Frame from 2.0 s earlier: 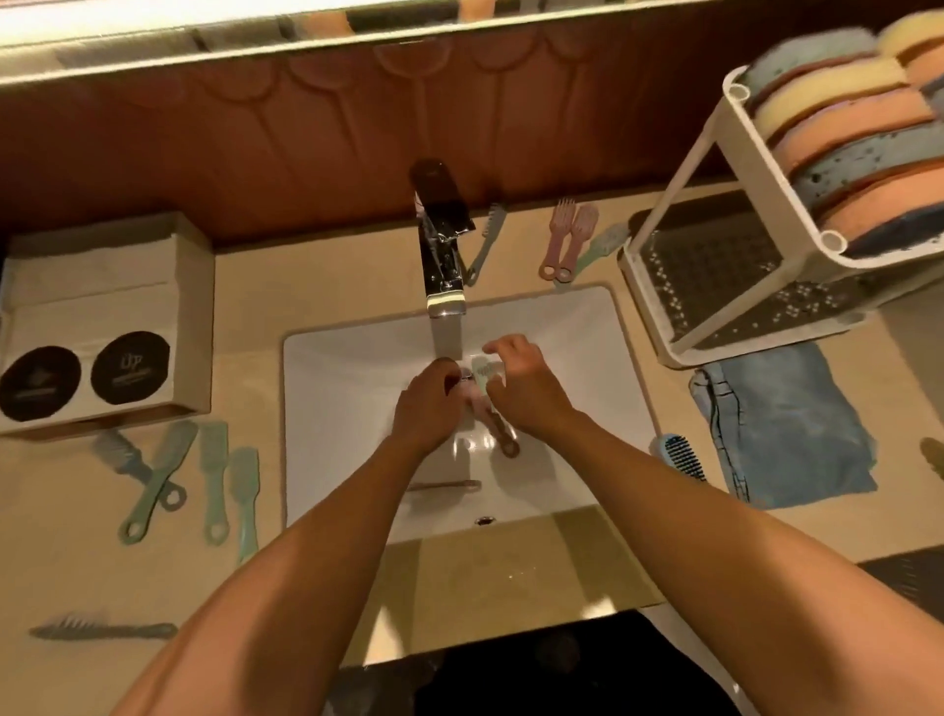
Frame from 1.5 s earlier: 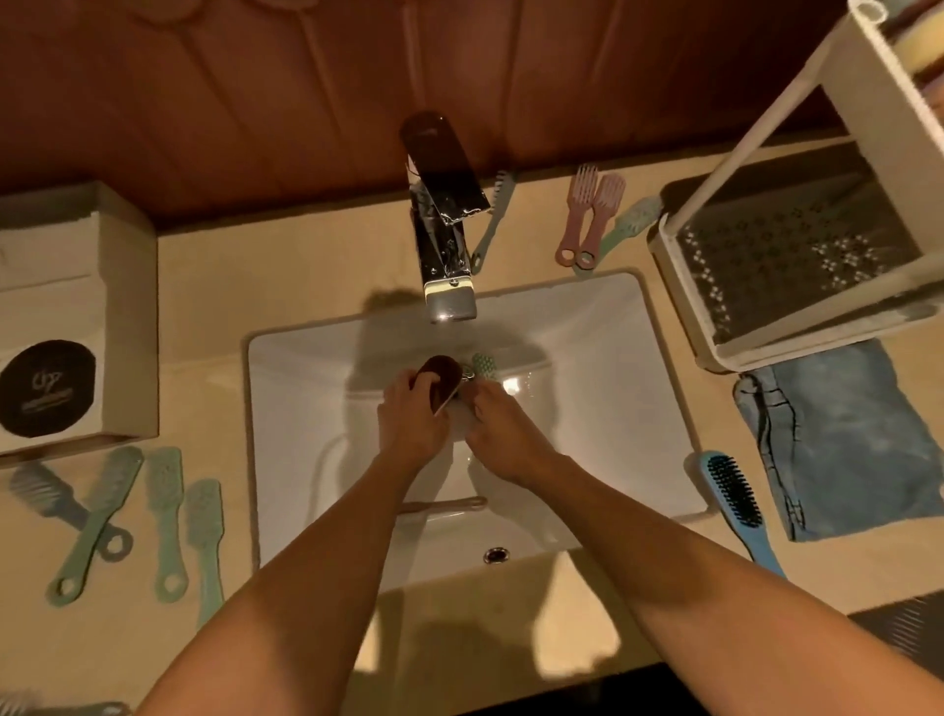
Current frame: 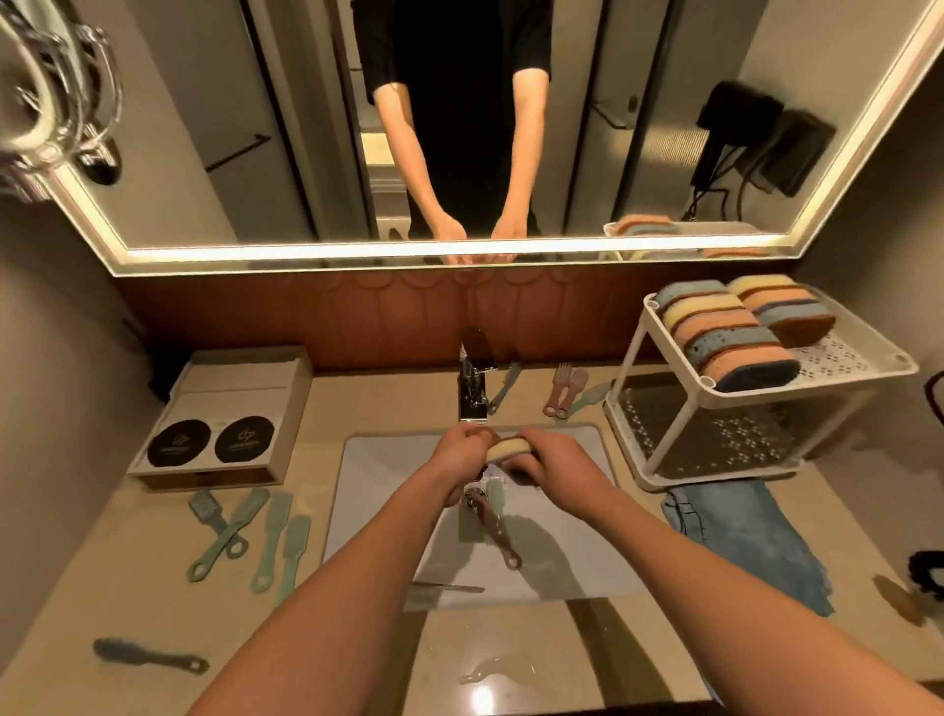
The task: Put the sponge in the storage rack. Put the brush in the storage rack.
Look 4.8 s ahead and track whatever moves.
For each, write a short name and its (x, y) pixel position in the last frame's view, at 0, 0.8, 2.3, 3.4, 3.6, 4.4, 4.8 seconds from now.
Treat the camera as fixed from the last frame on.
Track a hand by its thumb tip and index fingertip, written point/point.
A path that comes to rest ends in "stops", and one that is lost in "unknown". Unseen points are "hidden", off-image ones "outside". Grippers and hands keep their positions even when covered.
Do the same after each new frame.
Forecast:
yellow sponge with purple scouring side: (507, 449) (514, 439) (846, 313) (819, 336) (804, 340) (818, 339) (818, 339)
left hand: (488, 439)/(501, 442) (489, 410)/(506, 411) (822, 323)/(810, 299) (820, 344)/(799, 337) (820, 351)/(802, 340) (736, 313)/(720, 287) (604, 343)/(600, 314)
right hand: (507, 457)/(510, 457) (511, 424)/(509, 443) (859, 311)/(885, 286) (827, 337)/(835, 309) (824, 339)/(831, 311) (772, 312)/(772, 275) (639, 329)/(632, 290)

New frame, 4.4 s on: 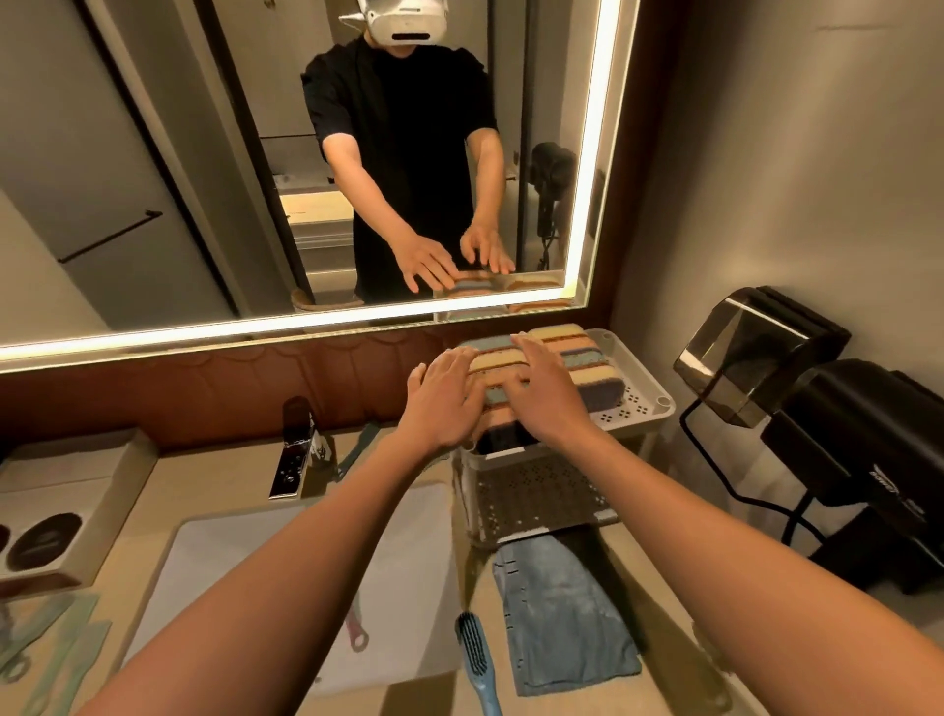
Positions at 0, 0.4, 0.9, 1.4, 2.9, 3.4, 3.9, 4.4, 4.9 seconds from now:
pink brush: (356, 623) (356, 623) (356, 623) (356, 623) (323, 602) (386, 564) (470, 546) (540, 529) (508, 489)
pink brush: (261, 682) (261, 682) (261, 682) (261, 682) (290, 645) (355, 578) (419, 522) (466, 495) (473, 466)
left hand: (479, 375)/(476, 348) (361, 415)/(366, 384) (322, 548)/(339, 513) (316, 627)/(322, 602) (279, 650)/(290, 636) (361, 608)/(357, 575) (406, 534)/(407, 531) (461, 497)/(459, 494) (480, 479)/(482, 466)
right hand: (507, 372)/(514, 335) (384, 400)/(383, 361) (324, 533)/(337, 498) (327, 613)/(328, 593) (326, 605)/(322, 582) (365, 569)/(382, 554) (457, 555)/(466, 544) (510, 531)/(513, 527) (488, 501)/(495, 476)

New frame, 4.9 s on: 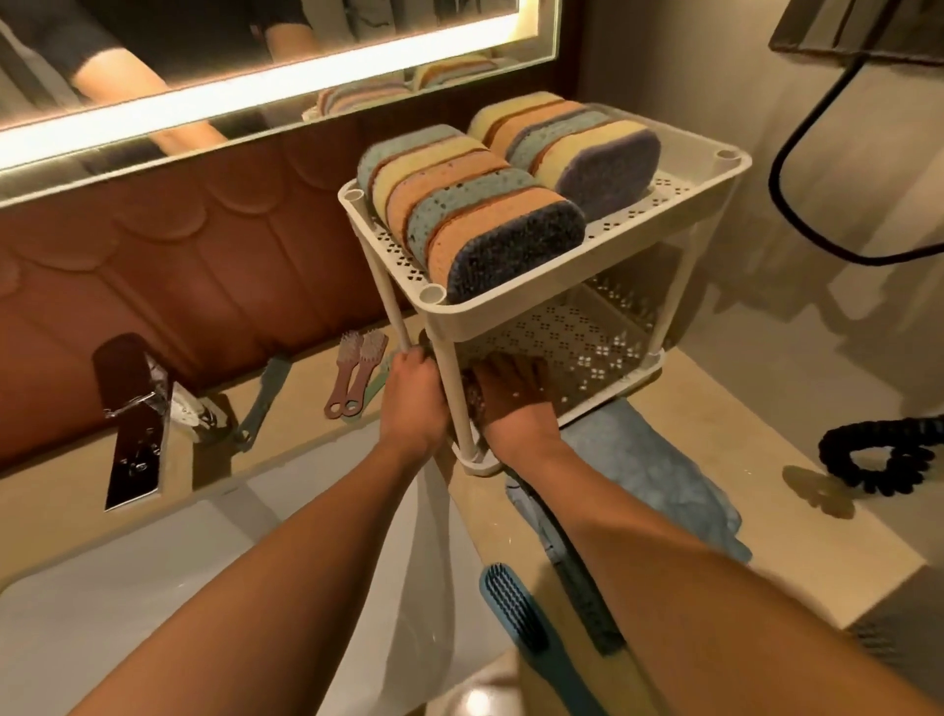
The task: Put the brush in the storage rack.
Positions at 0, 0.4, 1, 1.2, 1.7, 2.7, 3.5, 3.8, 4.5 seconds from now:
pink brush: (494, 387) (497, 370) (495, 357) (496, 358) (494, 354) (479, 363) stops
pink brush: (440, 369) (480, 357) (476, 346) (480, 346) (479, 344) (469, 350) stops
left hand: (456, 380)/(453, 363) (472, 379)/(472, 391) (476, 388)/(473, 393) (475, 383)/(473, 391) (476, 399)/(448, 373) (435, 423)/(426, 382) (351, 526)/(341, 463) (308, 554)/(301, 497) (259, 600)/(274, 573)
right hand: (475, 407)/(475, 372) (476, 435)/(487, 394) (472, 430)/(483, 374) (467, 433)/(477, 373) (464, 439)/(463, 380) (493, 419)/(499, 427) (388, 521)/(391, 499) (331, 545)/(332, 514) (303, 590)/(306, 556)

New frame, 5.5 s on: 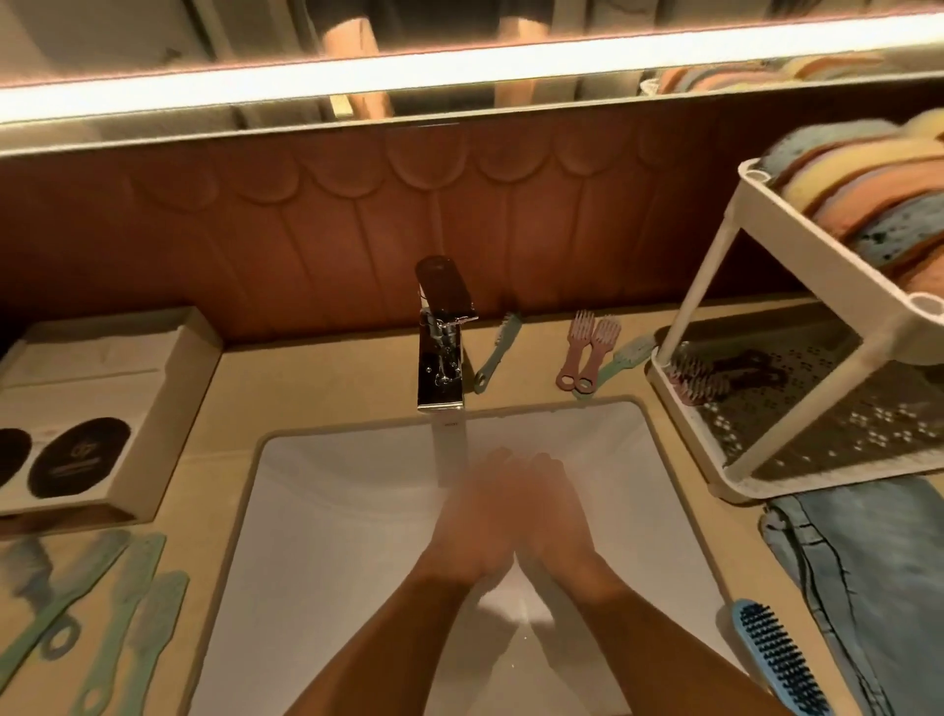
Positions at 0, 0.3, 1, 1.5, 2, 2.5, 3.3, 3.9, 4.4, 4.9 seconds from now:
light green brush: (543, 466) (559, 445) (569, 415) (593, 440) (773, 549) (881, 527) (742, 412) (735, 402) stops
gray-blue brush: (497, 351) (497, 351) (517, 337) (568, 399) (643, 487) (658, 505) (693, 423) (697, 416) (693, 416) (700, 406)
left hand: (520, 493)/(525, 451) (554, 433)/(546, 381) (531, 374)/(515, 348) (548, 434)/(572, 409) (617, 516)/(645, 466) (683, 518)/(719, 473) (708, 453)/(705, 408) (707, 450)/(704, 402) (709, 449)/(711, 400) (738, 441)/(738, 393)
right hand: (519, 484)/(523, 478) (573, 448)/(574, 437) (579, 416)/(583, 407) (610, 447)/(611, 436) (715, 520)/(710, 499) (828, 514)/(818, 491) (753, 447)/(750, 455) (748, 451)/(739, 438) (743, 447)/(739, 443) (759, 428)/(743, 414)

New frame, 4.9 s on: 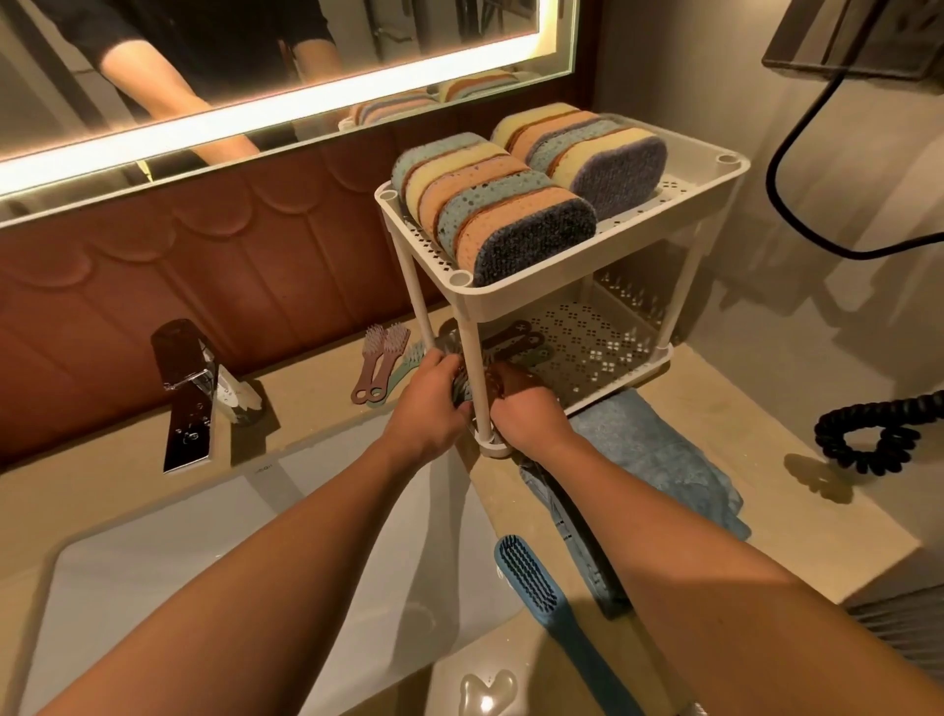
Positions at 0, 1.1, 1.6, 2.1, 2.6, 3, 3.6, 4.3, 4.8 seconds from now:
gray-blue brush: (463, 384) (514, 383) (525, 382) stops
pink brush: (369, 363) (369, 363) (369, 363) (369, 363) (369, 363) (369, 363) (369, 363) (361, 356) (344, 410)
pink brush: (389, 362) (389, 362) (389, 362) (389, 362) (389, 362) (389, 362) (389, 362) (385, 351) (370, 397)
left hand: (480, 406)/(475, 366) (480, 409)/(465, 369) (477, 413)/(482, 389) (480, 405)/(471, 363) (443, 468)/(430, 391) (371, 501)/(354, 429) (337, 430)/(347, 391) (360, 386)/(367, 335) (337, 407)/(338, 372)
right hand: (492, 391)/(486, 381) (512, 394)/(487, 370) (509, 415)/(521, 430) (512, 419)/(510, 417) (481, 462)/(482, 445) (395, 496)/(382, 451) (362, 422)/(360, 395) (368, 382)/(378, 363) (353, 362)/(367, 349)

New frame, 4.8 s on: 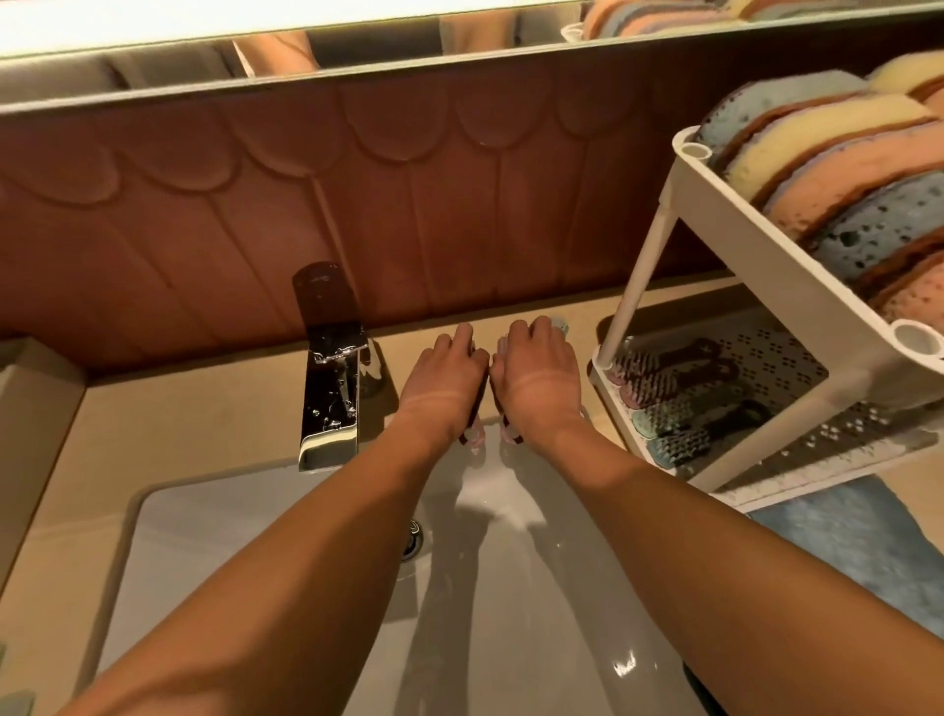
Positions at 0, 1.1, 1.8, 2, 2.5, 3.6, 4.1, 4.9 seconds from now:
pink brush: (474, 402) (490, 463) (647, 515) (659, 500) (675, 456) (709, 435) (713, 455) (739, 485)
pink brush: (510, 396) (521, 443) (852, 579) (846, 550) (782, 483) (716, 479) stops
left hand: (468, 398)/(476, 355) (461, 460)/(481, 424) (610, 518)/(609, 513) (618, 500)/(621, 494) (662, 445)/(638, 459) (709, 448)/(718, 441) (703, 441)/(701, 437) (663, 526)/(661, 439)
right hand: (501, 350)/(517, 336) (513, 465)/(512, 414) (802, 585)/(749, 525) (814, 566)/(763, 509) (771, 499)/(721, 449) (714, 459)/(690, 409) (755, 470)/(722, 436) (770, 529)/(740, 496)

